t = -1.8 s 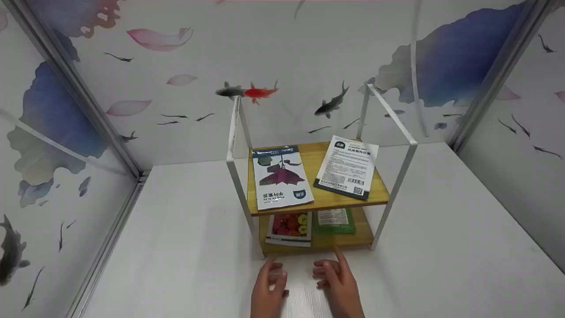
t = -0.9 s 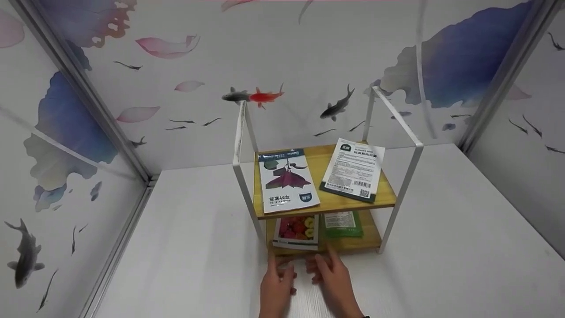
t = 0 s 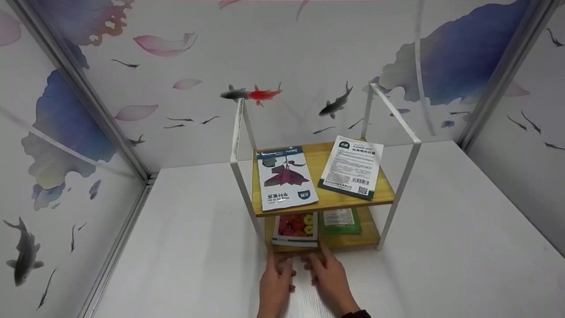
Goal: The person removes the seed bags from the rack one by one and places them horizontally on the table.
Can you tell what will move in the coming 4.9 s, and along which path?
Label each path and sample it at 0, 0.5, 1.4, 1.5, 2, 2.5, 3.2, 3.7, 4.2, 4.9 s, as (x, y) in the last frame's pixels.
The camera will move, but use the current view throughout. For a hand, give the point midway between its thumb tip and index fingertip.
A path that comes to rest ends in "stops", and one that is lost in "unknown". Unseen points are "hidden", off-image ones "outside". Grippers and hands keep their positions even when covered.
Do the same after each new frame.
left hand: (285, 249) (286, 253) (278, 257) stops

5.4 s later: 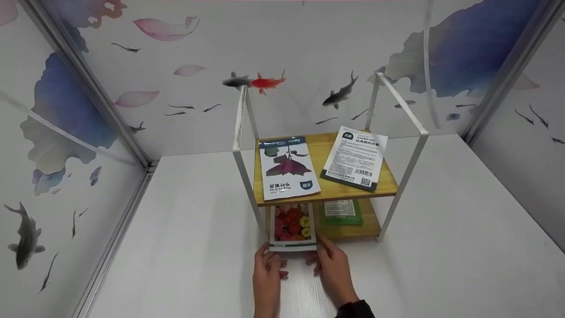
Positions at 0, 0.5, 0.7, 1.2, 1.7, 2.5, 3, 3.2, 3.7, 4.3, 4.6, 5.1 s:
seed packet with red and yellow flowers: (292, 223) (292, 222) (292, 223) (291, 223) (291, 223) (293, 226) (292, 229) (293, 231) (292, 231) (293, 232) (293, 233) (294, 241)
right hand: (322, 237) (322, 237) (321, 237) (321, 238) (321, 238) (320, 240) (320, 241) (319, 243) (319, 243) (319, 243) (319, 245) (322, 252)

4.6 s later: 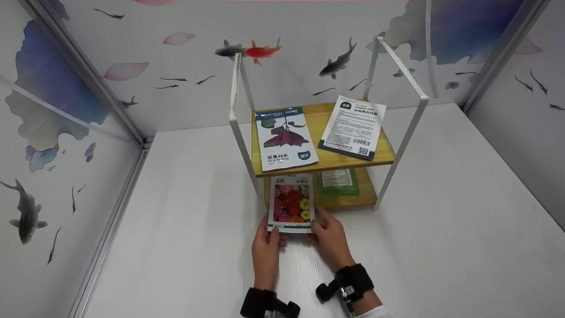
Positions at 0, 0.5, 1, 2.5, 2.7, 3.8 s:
seed packet with red and yellow flowers: (291, 203) (293, 210) (291, 213) (293, 215) (294, 216) (298, 225)
right hand: (317, 214) (319, 220) (319, 223) (320, 220) (319, 224) (320, 226)

